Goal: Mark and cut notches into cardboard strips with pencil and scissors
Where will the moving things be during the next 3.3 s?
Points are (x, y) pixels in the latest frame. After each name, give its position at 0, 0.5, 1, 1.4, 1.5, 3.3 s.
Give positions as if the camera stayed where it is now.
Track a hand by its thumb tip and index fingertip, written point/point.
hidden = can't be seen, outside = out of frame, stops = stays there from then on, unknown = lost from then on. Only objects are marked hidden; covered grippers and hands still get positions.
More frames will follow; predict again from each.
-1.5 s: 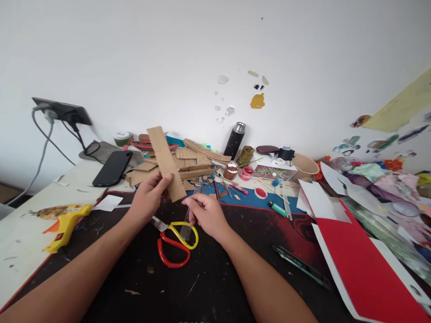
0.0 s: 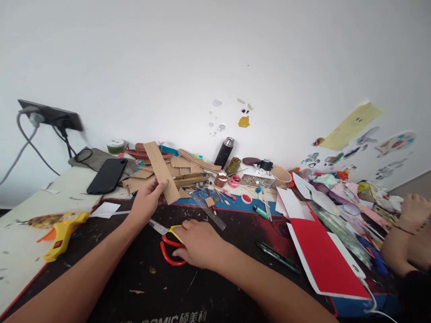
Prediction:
red and yellow scissors: (168, 239) (179, 241) (198, 238) (198, 210) (200, 204) (190, 223)
right hand: (171, 255)/(177, 236) (184, 255)/(178, 241) (194, 235)/(197, 244) (202, 205)/(190, 210) (206, 191)/(189, 203) (171, 224)/(175, 222)

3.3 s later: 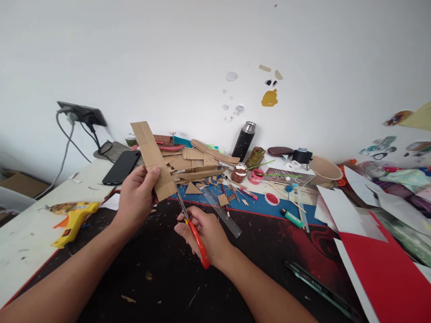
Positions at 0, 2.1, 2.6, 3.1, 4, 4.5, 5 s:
right hand: (167, 227)/(177, 222) (167, 225)/(174, 222) (166, 227)/(174, 223) (170, 224)/(179, 228) (181, 222)/(181, 229) (161, 240)/(173, 222) (168, 224)/(181, 229)

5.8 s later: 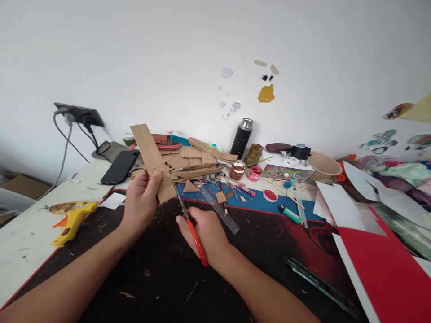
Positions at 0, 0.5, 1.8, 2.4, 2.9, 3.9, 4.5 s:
long cardboard strip: (153, 163) (154, 164) (165, 170) (167, 170) (169, 173) (170, 172) (173, 174)
right hand: (176, 219)/(184, 230) (160, 235)/(174, 222) (177, 218)/(189, 227) (161, 239)/(178, 224) (166, 222)/(179, 224) (165, 228)/(176, 219) (166, 227)/(180, 227)

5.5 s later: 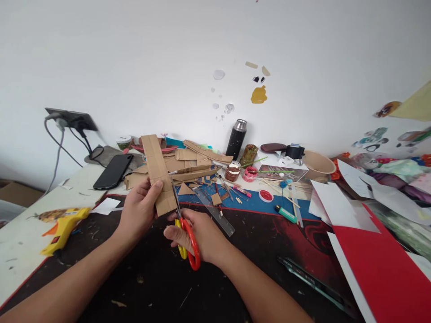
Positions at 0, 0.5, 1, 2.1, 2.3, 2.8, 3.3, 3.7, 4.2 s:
long cardboard strip: (159, 175) (164, 176) (166, 178) (176, 215) (178, 215) (178, 209) (165, 203) (166, 206) (172, 212)
red and yellow scissors: (184, 226) (187, 227) (188, 227) (197, 213) (197, 215) (195, 217) (189, 220) (188, 224) (187, 224)
left hand: (165, 179)/(169, 178) (170, 181)/(171, 181) (174, 182)/(174, 182) (166, 187)/(173, 180) (166, 188)/(175, 180) (176, 184)/(173, 195) (169, 176)/(167, 183) (167, 179)/(167, 185) (177, 186)/(174, 187)
right hand: (154, 233)/(168, 223) (155, 229)/(171, 228) (159, 222)/(174, 230) (183, 198)/(182, 215) (180, 203)/(177, 215) (171, 212)/(179, 217) (170, 216)/(175, 221) (165, 219)/(167, 224) (160, 222)/(180, 229)

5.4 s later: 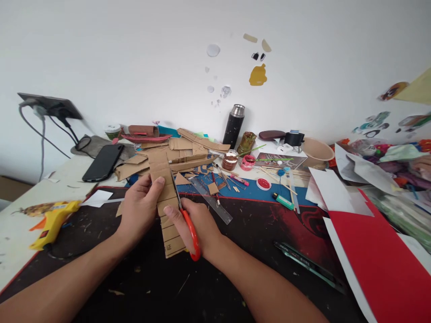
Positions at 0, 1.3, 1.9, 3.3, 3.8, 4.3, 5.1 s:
long cardboard strip: (168, 203) (165, 203) (163, 204) (151, 215) (152, 217) (165, 228) (169, 234)
red and yellow scissors: (185, 216) (184, 215) (182, 216) (174, 223) (173, 222) (179, 216) (182, 215)
left hand: (170, 176)/(168, 177) (167, 174)/(166, 175) (166, 174)/(167, 174) (157, 161)/(153, 171) (158, 165)/(156, 173) (167, 173)/(166, 179) (171, 176)/(166, 185)
right hand: (157, 209)/(173, 220) (163, 199)/(174, 221) (164, 205)/(172, 222) (146, 228)/(158, 226) (154, 226)/(152, 227) (158, 210)/(170, 226) (158, 206)/(170, 223)

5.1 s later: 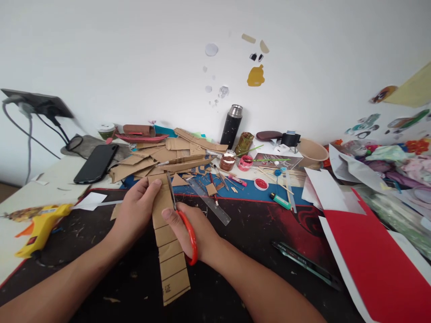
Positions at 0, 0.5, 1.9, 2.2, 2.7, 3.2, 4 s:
long cardboard strip: (168, 237) (170, 236) (168, 232) (158, 212) (158, 204) (157, 181) (161, 188)
red and yellow scissors: (181, 217) (182, 216) (186, 213) (186, 210) (179, 217) (183, 210) (183, 215)
left hand: (169, 178)/(163, 187) (169, 178)/(164, 185) (165, 175)/(163, 180) (144, 163)/(145, 170) (143, 161)/(147, 172) (158, 171)/(154, 179) (165, 178)/(159, 183)
right hand: (156, 209)/(168, 226) (158, 206)/(173, 226) (168, 199)/(176, 221) (176, 191)/(168, 212) (149, 220)/(161, 218) (165, 202)/(169, 212) (160, 209)/(171, 220)

